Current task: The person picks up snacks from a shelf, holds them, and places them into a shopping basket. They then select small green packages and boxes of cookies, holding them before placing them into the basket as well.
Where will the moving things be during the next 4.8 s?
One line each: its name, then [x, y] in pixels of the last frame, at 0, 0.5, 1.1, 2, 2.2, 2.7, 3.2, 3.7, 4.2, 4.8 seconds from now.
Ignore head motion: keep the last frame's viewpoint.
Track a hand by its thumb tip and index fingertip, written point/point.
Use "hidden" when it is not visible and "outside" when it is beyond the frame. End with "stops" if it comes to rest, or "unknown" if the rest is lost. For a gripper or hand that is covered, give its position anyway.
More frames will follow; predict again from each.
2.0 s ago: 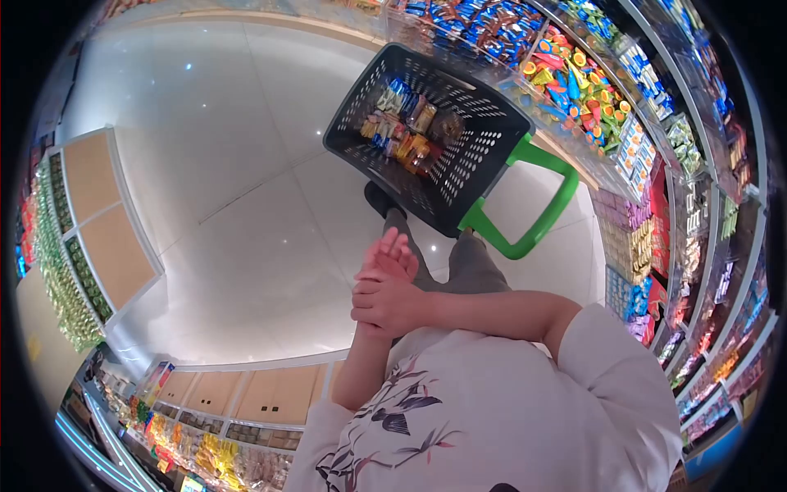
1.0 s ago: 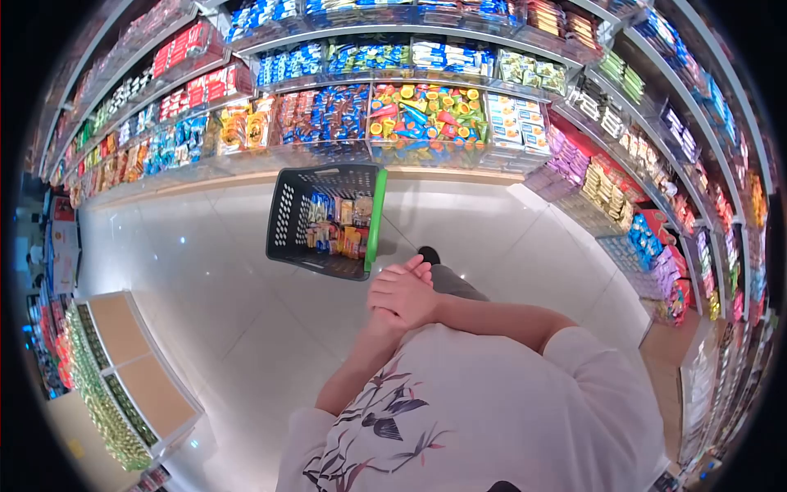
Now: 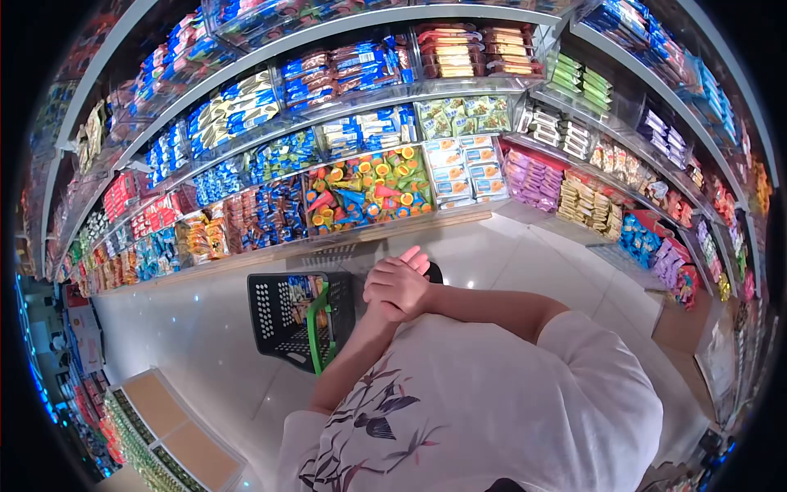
green cookie packet: [473, 113] [473, 113] [473, 113] [451, 149] [449, 166] [454, 176] [450, 176] [449, 180] [450, 197] [435, 203]
green cookie packet: hidden hidden hidden [508, 101] [508, 101] [496, 109] [488, 124] [479, 144] [469, 161] hidden
green cookie packet: hidden hidden hidden hidden hidden [452, 112] [452, 112] [452, 112] [452, 112] [432, 117]
left hand: [390, 264]/[413, 252] [397, 180]/[420, 179] [432, 172]/[442, 166] [460, 151]/[459, 149] [454, 151]/[450, 149] [455, 151]/[459, 150] [447, 157]/[448, 155] [426, 159]/[453, 141] [413, 176]/[437, 157] [420, 185]/[426, 183]
right hand: [383, 302]/[370, 294] [449, 190]/[451, 191] [487, 118]/[485, 101] [468, 157]/[466, 135] [470, 167]/[460, 147] [488, 121]/[505, 115] [492, 126]/[493, 129] [480, 164]/[473, 153] [474, 147]/[469, 146] [436, 126]/[430, 121]

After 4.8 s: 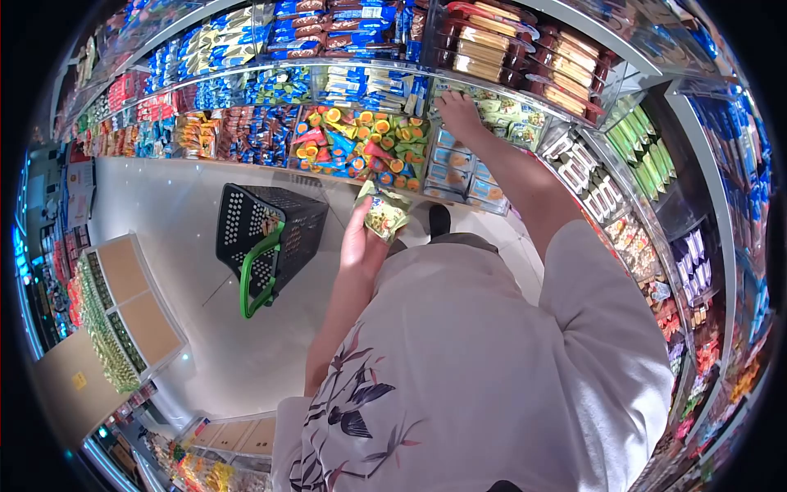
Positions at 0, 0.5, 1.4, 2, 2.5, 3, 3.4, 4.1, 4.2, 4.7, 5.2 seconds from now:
green cookie packet: [384, 214] [379, 186] [404, 193] [407, 203] [405, 203] [408, 209] [400, 217] [404, 217] [406, 217] [402, 217] [407, 212]
green cookie packet: [444, 101] [407, 159] [412, 176] [415, 181] [419, 181] [418, 186] [423, 194] [432, 194] [431, 197] [428, 203] [439, 173]
left hand: [363, 197]/[379, 190] [361, 173]/[386, 164] [380, 170]/[413, 160] [380, 171]/[413, 167] [381, 172]/[413, 169] [397, 183]/[410, 174] [398, 194]/[415, 183] [396, 195]/[411, 182] stops
right hand: [445, 112]/[440, 104] [413, 154]/[413, 160] [417, 206]/[418, 172] [417, 199]/[422, 163] [420, 193]/[428, 167] [418, 201]/[422, 170] [419, 215]/[425, 170] [431, 211]/[438, 162] [430, 213]/[435, 163] [422, 221]/[426, 171] [456, 168]/[444, 152]

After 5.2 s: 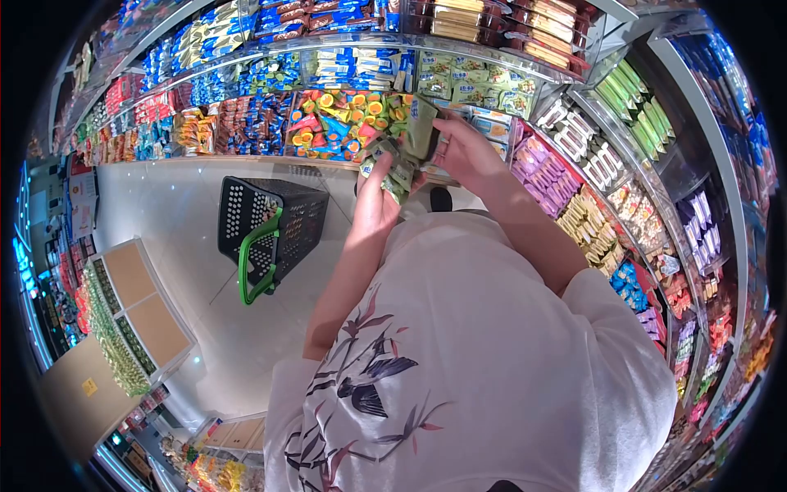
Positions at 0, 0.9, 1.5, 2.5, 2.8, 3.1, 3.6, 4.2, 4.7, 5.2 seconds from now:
green cookie packet: [393, 172] [388, 176] [389, 176] [392, 180] [387, 181] [386, 181] [400, 180] [355, 194] [220, 296] [206, 297]
green cookie packet: [421, 128] [401, 134] [402, 136] [425, 144] [419, 149] [416, 153] [409, 149] [364, 167] hidden hidden
left hand: [380, 152]/[396, 138] [369, 151]/[393, 138] [370, 152]/[393, 139] [379, 160]/[389, 147] [374, 160]/[388, 148] [375, 159]/[389, 147] [392, 157]/[410, 149] [323, 182]/[356, 163] [214, 295]/[223, 272] [207, 302]/[215, 281]
right hand: [438, 121]/[426, 109] [425, 139]/[411, 118] [434, 134]/[415, 118] [423, 159]/[427, 126] [422, 158]/[424, 134] [423, 155]/[417, 130] [421, 150]/[417, 124] [353, 193]/[364, 148] [220, 312]/[214, 272] [199, 304]/[198, 278]

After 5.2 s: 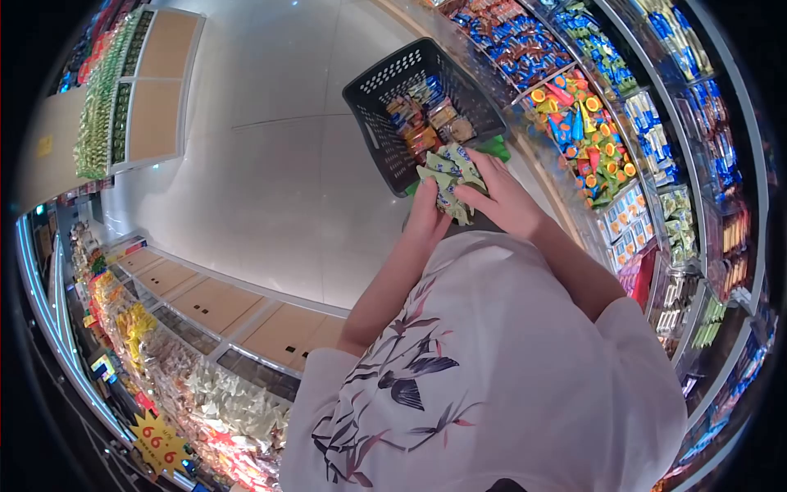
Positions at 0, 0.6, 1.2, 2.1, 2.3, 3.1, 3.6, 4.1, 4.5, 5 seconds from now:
green cookie packet: [450, 182] [358, 115] [408, 107] [393, 102] [393, 102] hidden hidden hidden hidden hidden
left hand: [417, 177]/[448, 163] [343, 107]/[371, 109] [350, 131]/[363, 134] [337, 136]/[350, 138] [340, 122]/[354, 124] [549, 325]/[559, 316] [616, 309]/[618, 310] [670, 302]/[664, 307] [645, 266]/[645, 267] [628, 272]/[630, 271]
right hand: [458, 192]/[466, 150] [345, 131]/[381, 104] [402, 116]/[420, 105] [399, 121]/[412, 117] [391, 105]/[396, 108] [527, 314]/[531, 310] [621, 360]/[628, 352] [644, 292]/[644, 289] [628, 266]/[635, 263] [615, 235]/[625, 226]

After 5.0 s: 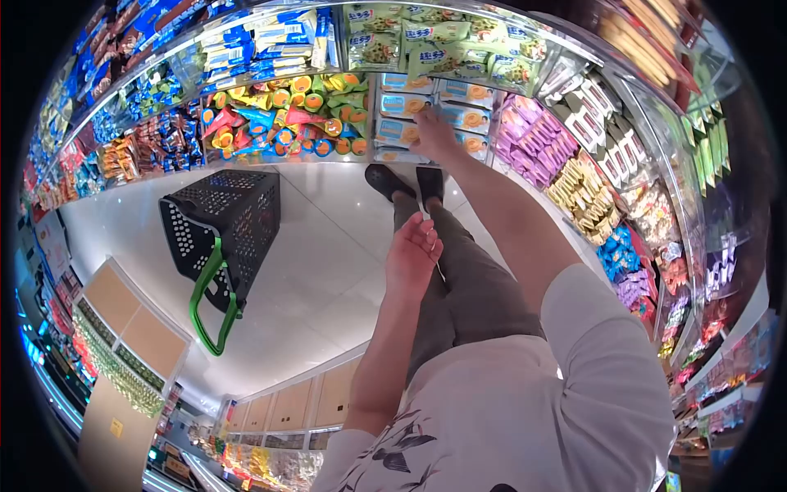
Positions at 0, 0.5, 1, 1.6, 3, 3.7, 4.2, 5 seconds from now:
white and blue cookie pack: [398, 132] [401, 136] [396, 176] [376, 190] [203, 386] [226, 415] [253, 409] [174, 377]
white and blue cookie pack: [403, 105] [403, 105] [403, 105] [401, 124] [201, 413] [231, 436] [271, 457] [168, 381]
left hand: [407, 228]/[418, 216] [373, 184]/[381, 176] [398, 167]/[397, 160] [372, 189]/[378, 176] [186, 387]/[184, 360] [213, 416]/[227, 394] [194, 385]/[248, 395] [170, 380]/[166, 358]
right hand: [414, 144]/[418, 116] [409, 143]/[419, 125] [423, 120]/[430, 98] [413, 135]/[425, 123] [226, 413]/[206, 401] [247, 425]/[240, 424] [294, 456]/[281, 416] [188, 388]/[175, 359]

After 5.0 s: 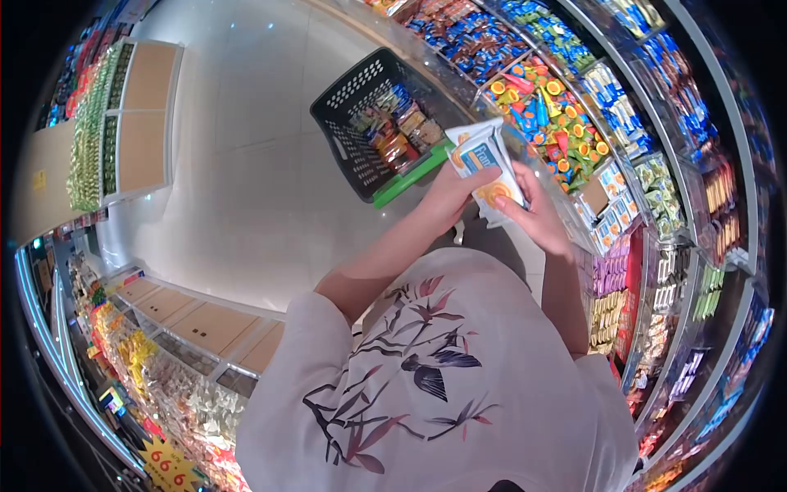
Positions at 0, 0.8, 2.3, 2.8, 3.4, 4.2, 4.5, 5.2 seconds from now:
black shopping basket with green handle: [381, 125] [381, 125] [381, 125] [381, 125] [381, 125] [392, 128] [395, 135] [414, 174]
white and blue cookie pack: [484, 172] [392, 92] [392, 101] stops
white and blue cookie pack: [494, 166] [389, 89] hidden hidden hidden hidden hidden hidden
left hand: [496, 170]/[495, 151] [328, 132]/[338, 132] [328, 138]/[336, 139] [317, 138]/[326, 138] [302, 144]/[324, 143] [301, 199]/[315, 201] [278, 195]/[291, 195] [215, 148]/[226, 150]
right hand: [498, 200]/[503, 164] [384, 92]/[392, 103] [387, 104]/[398, 108] [368, 129]/[367, 134] [273, 153]/[275, 143] [374, 174]/[397, 181] [357, 191]/[375, 201] [317, 219]/[325, 233]

